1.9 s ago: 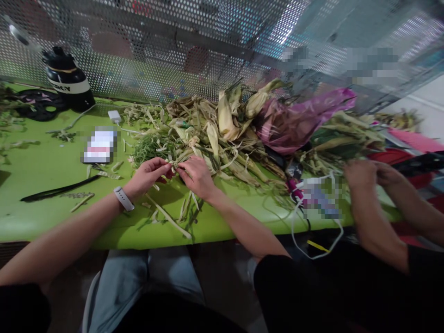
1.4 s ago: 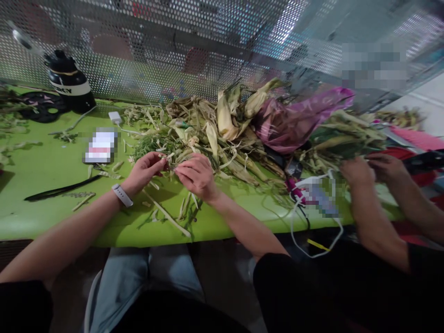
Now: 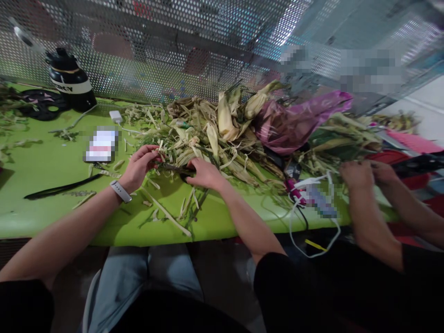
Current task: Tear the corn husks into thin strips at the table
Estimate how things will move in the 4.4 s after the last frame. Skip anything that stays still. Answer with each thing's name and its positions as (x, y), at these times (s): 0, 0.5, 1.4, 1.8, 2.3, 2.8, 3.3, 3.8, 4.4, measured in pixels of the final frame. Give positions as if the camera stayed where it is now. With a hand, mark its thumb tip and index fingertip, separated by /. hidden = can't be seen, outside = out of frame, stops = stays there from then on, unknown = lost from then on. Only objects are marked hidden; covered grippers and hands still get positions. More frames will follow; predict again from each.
right hand: (188, 178)/(189, 167) (200, 180)/(200, 175) (195, 185)/(191, 183) (196, 183)/(190, 183) (191, 183)/(187, 182) (188, 184)/(187, 176) (187, 186)/(190, 177) (187, 177)/(192, 173) (185, 177)/(191, 174)

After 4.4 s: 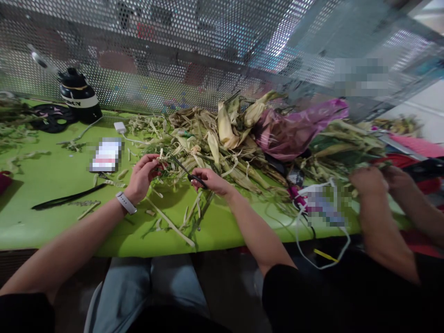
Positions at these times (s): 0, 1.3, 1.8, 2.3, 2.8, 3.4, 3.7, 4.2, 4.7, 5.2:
black-handled scissors: (189, 174) (198, 167) (190, 183) stops
small knotted corn husk piece: (162, 157) (157, 158) (161, 161) (176, 169) (175, 170) (162, 161) (177, 177) (176, 172) (178, 173) (202, 147)
left hand: (158, 161)/(159, 158) (152, 157)/(154, 155) (159, 162)/(161, 160) (174, 173)/(173, 169) (176, 175)/(175, 170) (165, 164)/(162, 162) (176, 176)/(175, 176) (182, 184)/(180, 186) (182, 182)/(181, 189) (180, 192)/(181, 194)
right hand: (188, 186)/(194, 182) (192, 173)/(201, 172) (191, 192)/(194, 183) (181, 178)/(180, 181) (180, 178)/(178, 181) (179, 203)/(180, 205) (189, 164)/(184, 164) (175, 168)/(178, 170) (179, 173)/(182, 172) (199, 155)/(203, 157)

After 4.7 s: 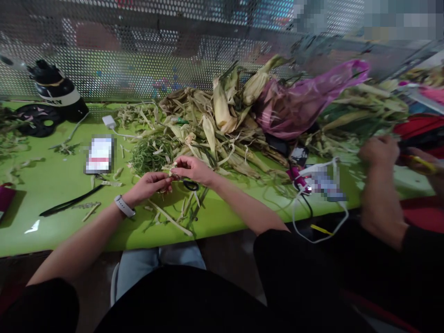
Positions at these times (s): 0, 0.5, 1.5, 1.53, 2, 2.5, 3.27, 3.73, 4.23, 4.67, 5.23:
small knotted corn husk piece: (170, 171) (192, 141) hidden hidden hidden hidden hidden hidden hidden hidden hidden
ragged bunch of corn husks: hidden hidden hidden hidden hidden (184, 143) (195, 143) (197, 148) (198, 145) (196, 152) (196, 155)
left hand: (174, 181)/(175, 186) (174, 189)/(176, 191) (173, 188)/(171, 190) (171, 187)/(169, 190) (133, 111)/(135, 114) (163, 140)/(166, 134) (198, 119)/(200, 120) (199, 134)/(208, 131) (193, 141)/(188, 145) unknown
right hand: (171, 172)/(175, 169) (189, 150)/(194, 151) (175, 168)/(177, 169) (175, 169)/(177, 170) (174, 174)/(176, 174) (175, 172)/(176, 173) (202, 137)/(210, 126) (206, 135)/(208, 139) (207, 136)/(209, 140) (203, 141)/(205, 143) (198, 141)/(199, 135)

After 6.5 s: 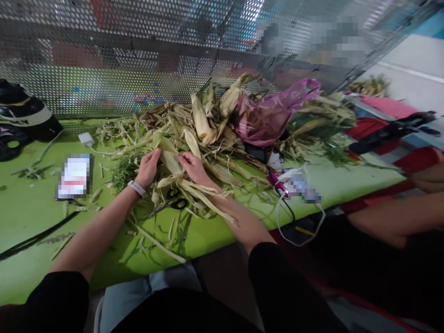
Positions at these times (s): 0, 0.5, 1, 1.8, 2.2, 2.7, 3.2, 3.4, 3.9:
ragged bunch of corn husks: (177, 178) (178, 182) (178, 184) (176, 181) (176, 182) (175, 185) (185, 185) (190, 189) (180, 189)
broad pale corn husk leaf: hidden hidden hidden hidden hidden hidden (198, 145) (196, 148) (188, 150)
right hand: (177, 157)/(178, 162) (178, 156)/(178, 155) (172, 160)/(173, 158) (174, 156)/(174, 155) (178, 155)/(177, 152) (171, 177)/(168, 170) (181, 157)/(186, 156) (184, 155)/(188, 155) (178, 161)/(184, 161)

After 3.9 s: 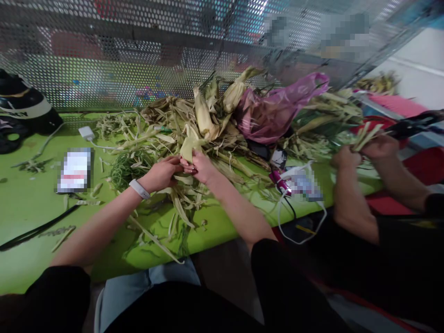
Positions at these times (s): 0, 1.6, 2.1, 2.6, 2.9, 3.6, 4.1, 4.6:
ragged bunch of corn husks: (180, 185) (175, 193) (177, 198) (160, 157) (153, 144) stops
broad pale corn husk leaf: (189, 145) (186, 164) (209, 157) (204, 126) (189, 139) (140, 169) (141, 177) (193, 119)
left hand: (174, 180)/(189, 172) (183, 179)/(193, 181) (192, 177)/(191, 182) (179, 139)/(175, 118) (191, 158)/(183, 152) (143, 171)/(138, 170) (136, 170)/(134, 178) (136, 171)/(138, 179)
right hand: (179, 156)/(185, 156) (188, 179)/(186, 177) (209, 175)/(210, 175) (197, 146)/(198, 146) (187, 155)/(190, 157) (152, 169)/(156, 172) (155, 173)/(159, 176) (195, 120)/(196, 125)

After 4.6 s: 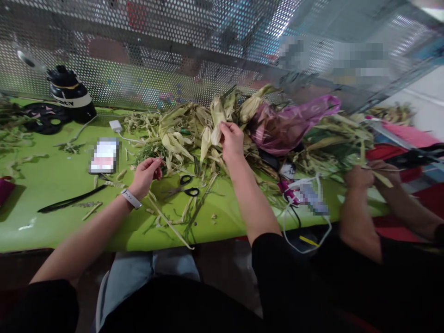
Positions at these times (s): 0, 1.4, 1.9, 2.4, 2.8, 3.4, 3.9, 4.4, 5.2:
bunch of long pale corn husks: (173, 154) (186, 150) (173, 160) (166, 175) (170, 178) (176, 168) (181, 161) (181, 167) (181, 171)
left hand: (163, 159)/(163, 166) (178, 156)/(178, 149) (165, 143)/(167, 144) unknown
right hand: (219, 122)/(218, 127) (200, 140)/(200, 150) (200, 146)/(201, 147) (185, 177)/(171, 175) (191, 179)/(175, 177) (192, 150)/(189, 151) (193, 139)/(194, 143) (186, 144)/(187, 150) (177, 168)/(173, 167)

